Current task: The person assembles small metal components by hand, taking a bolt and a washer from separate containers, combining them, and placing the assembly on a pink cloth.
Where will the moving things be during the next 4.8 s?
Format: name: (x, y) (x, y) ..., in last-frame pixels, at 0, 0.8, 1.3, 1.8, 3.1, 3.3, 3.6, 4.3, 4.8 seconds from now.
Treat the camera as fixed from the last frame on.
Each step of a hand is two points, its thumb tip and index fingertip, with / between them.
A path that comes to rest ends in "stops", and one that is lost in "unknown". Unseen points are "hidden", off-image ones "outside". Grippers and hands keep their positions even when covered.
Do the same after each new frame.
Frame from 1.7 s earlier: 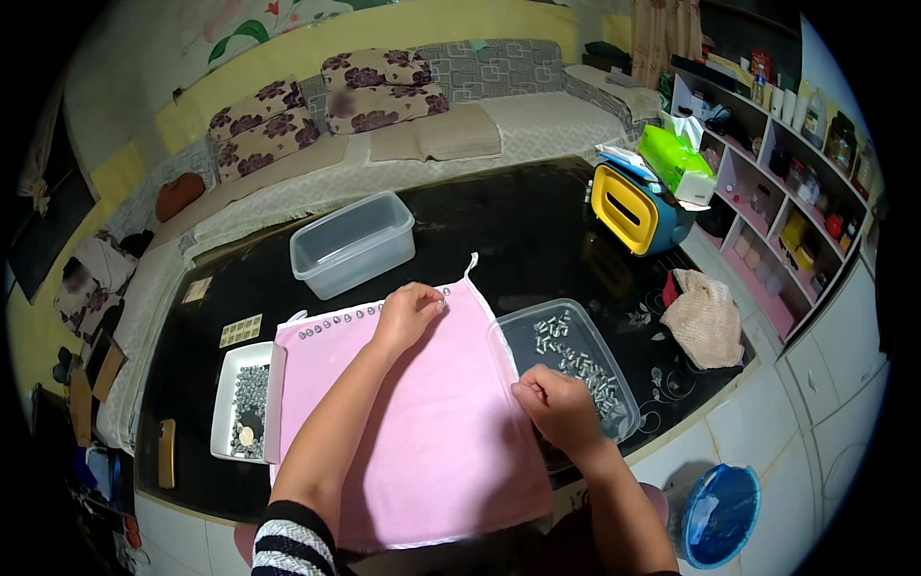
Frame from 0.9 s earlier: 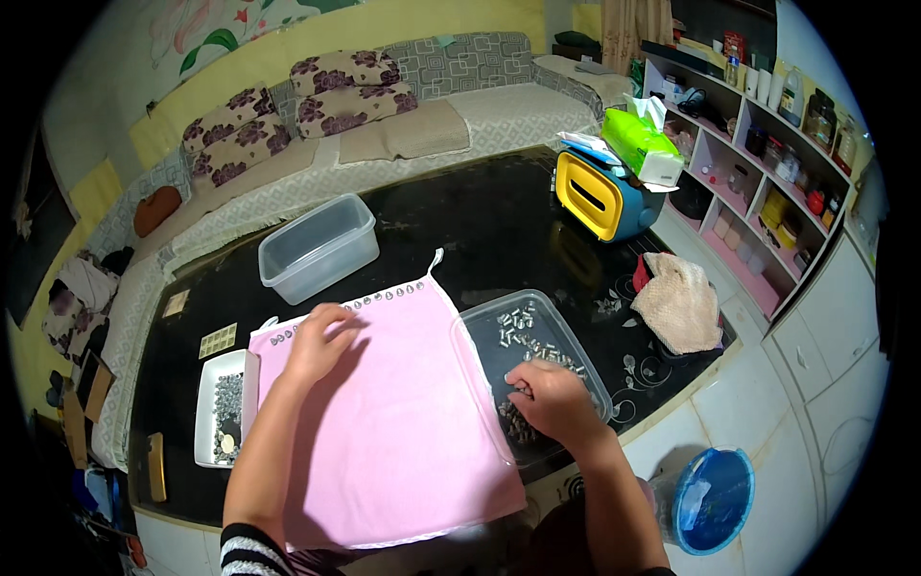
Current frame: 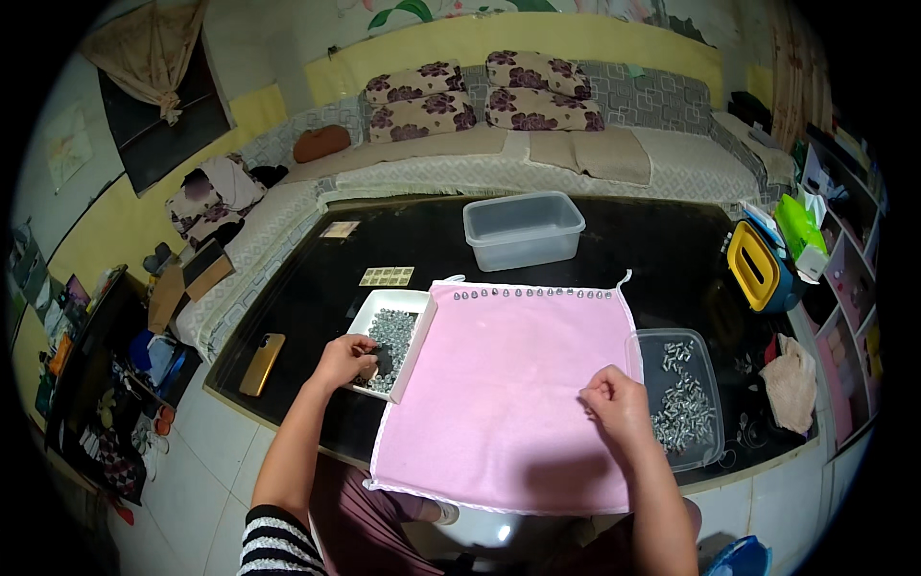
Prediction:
small silver nut: hidden (498, 384) (527, 389) stops
left hand: (372, 360)/(371, 347) (488, 377)/(482, 374) (524, 390)/(527, 382) stops
right hand: (585, 397)/(591, 396) (533, 407)/(535, 400) (531, 399)/(531, 392) (532, 400)/(536, 387) (538, 394)/(536, 392) (538, 392)/(535, 391) (536, 392)/(532, 394) (535, 389)/(529, 404) (538, 386)/(531, 401)

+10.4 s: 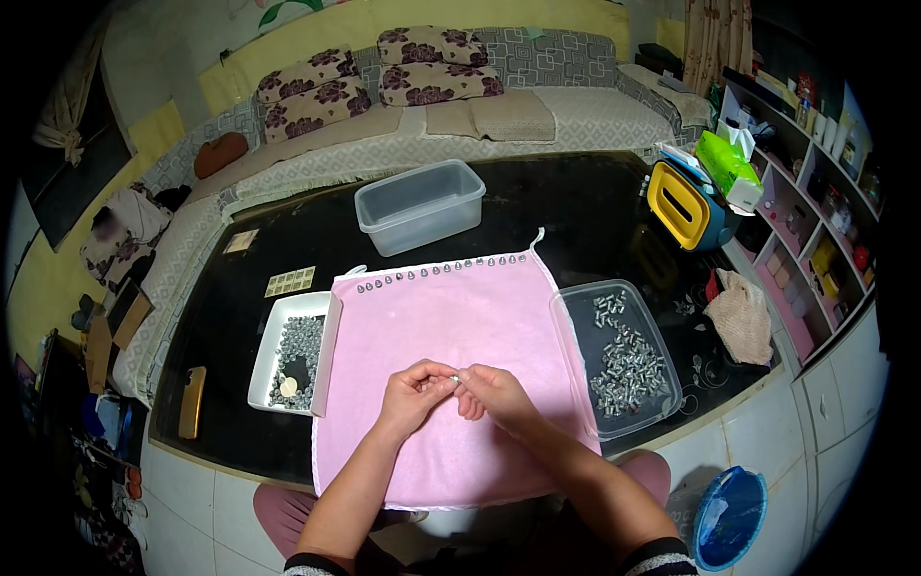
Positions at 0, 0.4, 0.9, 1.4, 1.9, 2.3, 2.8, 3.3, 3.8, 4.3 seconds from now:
small silver bolt: (458, 379) (456, 378) (455, 377) (455, 378) (457, 380) (401, 332) (368, 290) stops
small silver nut: (455, 379) (453, 378) (453, 377) (453, 378) (454, 380) (399, 332) (367, 291) stops
left hand: (453, 380)/(454, 374) (453, 382)/(455, 376) (452, 382)/(454, 376) (453, 383)/(454, 377) (456, 386)/(458, 378) (398, 337)/(399, 331) (360, 296)/(360, 291) (346, 320)/(345, 308) (268, 367)/(264, 355) (285, 380)/(283, 372)
right hand: (465, 369)/(458, 391) (465, 368)/(458, 390) (464, 370)/(457, 392) (464, 369)/(458, 393) (465, 371)/(461, 400) (475, 368)/(474, 389) (512, 348)/(513, 360) (609, 329)/(610, 316) (603, 329)/(607, 327) (496, 381)/(493, 378)

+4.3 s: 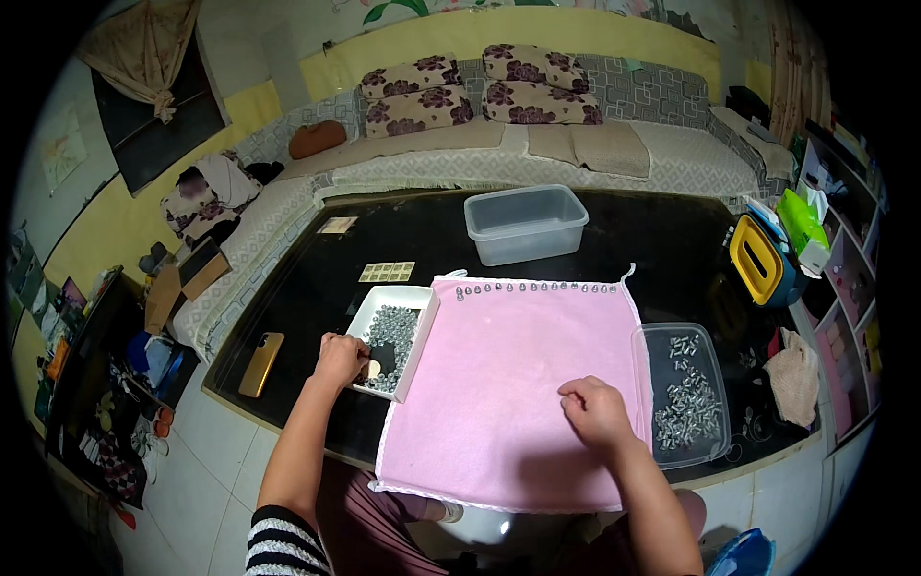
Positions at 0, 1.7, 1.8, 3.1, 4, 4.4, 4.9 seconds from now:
left hand: (365, 362)/(365, 354) (539, 399)/(543, 387) (539, 399)/(542, 386) (555, 389)/(554, 383) stops
right hand: (572, 399)/(570, 396) (553, 388)/(548, 378) (554, 387)/(549, 377) (561, 381)/(559, 376) (565, 378)/(563, 370) (565, 377)/(563, 368) (562, 381)/(560, 375)

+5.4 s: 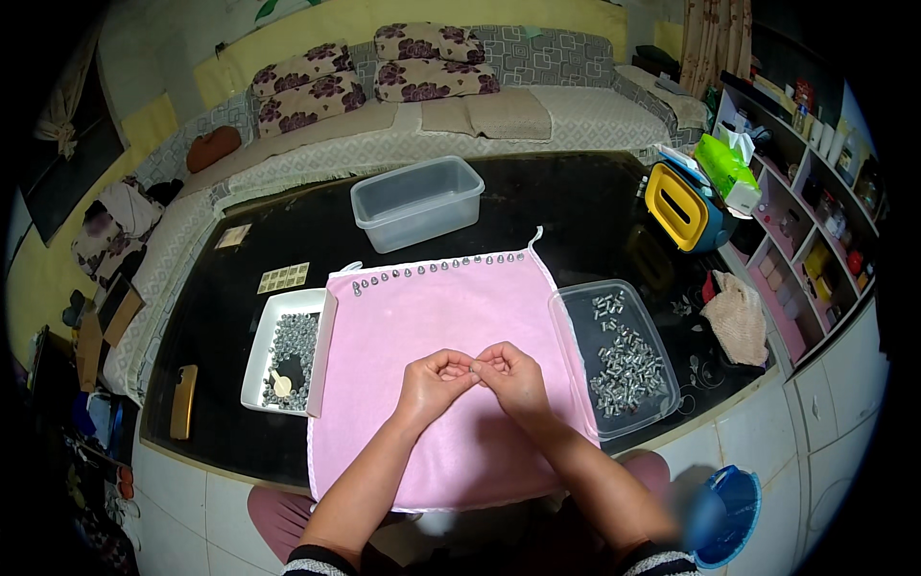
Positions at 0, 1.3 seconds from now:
right hand: (476, 364)/(479, 363) (479, 359)/(478, 384)

